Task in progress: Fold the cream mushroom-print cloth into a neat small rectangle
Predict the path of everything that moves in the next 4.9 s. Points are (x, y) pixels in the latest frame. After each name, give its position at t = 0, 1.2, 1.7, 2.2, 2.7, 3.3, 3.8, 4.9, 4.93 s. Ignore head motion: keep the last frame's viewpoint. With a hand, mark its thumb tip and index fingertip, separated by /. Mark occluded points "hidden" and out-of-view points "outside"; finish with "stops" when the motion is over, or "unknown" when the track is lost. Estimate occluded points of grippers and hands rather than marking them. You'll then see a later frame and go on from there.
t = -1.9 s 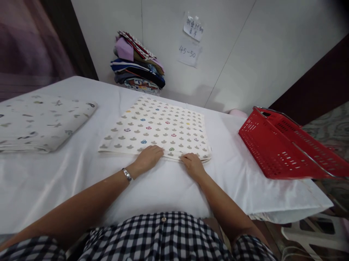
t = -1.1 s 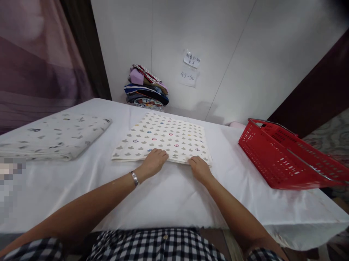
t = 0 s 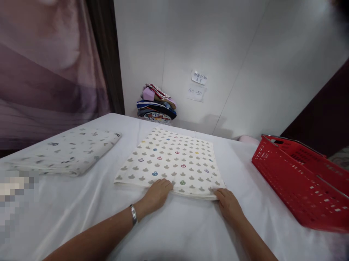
cream mushroom-print cloth: (176, 159) (180, 163) (179, 163) (178, 163) (175, 164) (172, 164) (173, 163) (174, 166) (174, 167)
left hand: (162, 192)/(170, 193) (118, 189)/(125, 178) (118, 181)/(118, 180) (107, 190)/(114, 186) (102, 193)/(108, 189) (101, 196)/(108, 189) (101, 200)/(112, 195) (110, 198)/(120, 197) (109, 198)/(119, 198)
right hand: (224, 200)/(212, 193) (178, 193)/(169, 187) (177, 193)/(169, 187) (176, 195)/(168, 192) (174, 196)/(166, 195) (175, 197)/(167, 195) (175, 197)/(167, 194) (173, 202)/(165, 201) (173, 203)/(165, 202)

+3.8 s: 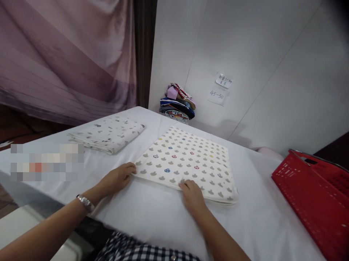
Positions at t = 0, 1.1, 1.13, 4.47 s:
left hand: (127, 177)/(135, 175) (135, 177)/(142, 178) (134, 177)/(141, 179) (165, 149)/(162, 150)
right hand: (187, 191)/(180, 187) (185, 195)/(178, 192) (185, 196)/(178, 193) (236, 168)/(237, 168)

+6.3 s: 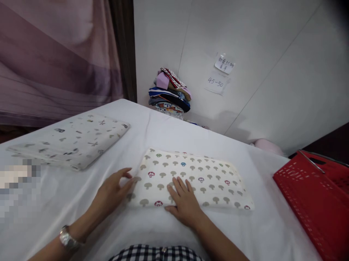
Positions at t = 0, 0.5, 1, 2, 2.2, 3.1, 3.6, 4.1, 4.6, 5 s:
cream mushroom-print cloth: (190, 180) (190, 180) (190, 180) (186, 177) (185, 177) (182, 178) stops
left hand: (136, 179)/(134, 172) (160, 167)/(157, 155) (160, 164)/(158, 156) (167, 158)/(171, 159) (167, 159)/(170, 160) (172, 156)/(172, 156) (174, 160)/(173, 159) (173, 152)/(170, 154) stops
right hand: (167, 209)/(168, 186) (197, 189)/(194, 179) (217, 164)/(215, 159) (209, 163)/(206, 162) (209, 163)/(206, 162) (209, 162)/(205, 161) (209, 162)/(205, 161) (209, 159)/(205, 158) stops

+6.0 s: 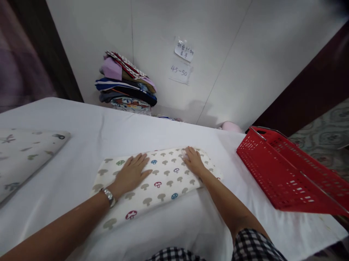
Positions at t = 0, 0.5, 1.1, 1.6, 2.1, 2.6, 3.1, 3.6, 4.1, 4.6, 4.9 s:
cream mushroom-print cloth: (157, 178) (158, 178) (159, 174) (161, 178) (161, 178) (163, 182) (163, 184) (162, 182) (162, 181) (161, 181) (159, 179)
left hand: (150, 171)/(150, 159) (150, 170)/(149, 158) (150, 170)/(150, 159) (151, 170)/(151, 159) (113, 188)/(113, 177) (97, 210)/(89, 196) (96, 216)/(91, 201) unknown
right hand: (185, 158)/(185, 150) (203, 158)/(202, 153) (214, 165)/(214, 164) (181, 179)/(179, 169) (179, 182)/(177, 173) (151, 208)/(148, 194) (116, 236)/(110, 215) (109, 232)/(98, 228) (105, 245)/(94, 237) (102, 247)/(94, 235) (89, 256)/(82, 235)

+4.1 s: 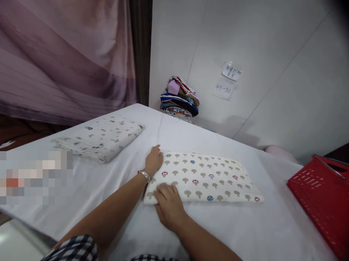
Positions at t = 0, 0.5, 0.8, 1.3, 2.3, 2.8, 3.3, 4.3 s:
cream mushroom-print cloth: (198, 177) (198, 176) (194, 175) (194, 174) (189, 172) (189, 169) (190, 170) (191, 172)
left hand: (160, 153)/(160, 146) (165, 149)/(161, 145) (161, 145)/(158, 142) (159, 155)/(151, 148) (158, 163)/(153, 154) (158, 161)/(153, 154) (157, 164)/(153, 154) (156, 163)/(153, 154)
right hand: (156, 204)/(151, 194) (155, 204)/(152, 193) (148, 205)/(147, 189) (150, 202)/(148, 187) (213, 197)/(214, 185) (257, 191)/(252, 193) (255, 192)/(254, 192) (154, 198)/(155, 183)

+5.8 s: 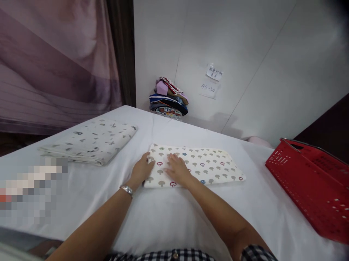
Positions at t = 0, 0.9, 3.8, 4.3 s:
cream mushroom-print cloth: (190, 166) (191, 167) (180, 164) hidden
right hand: (165, 169)/(166, 157) (180, 154)/(182, 148) (227, 175)/(227, 169) (181, 167)/(182, 158)

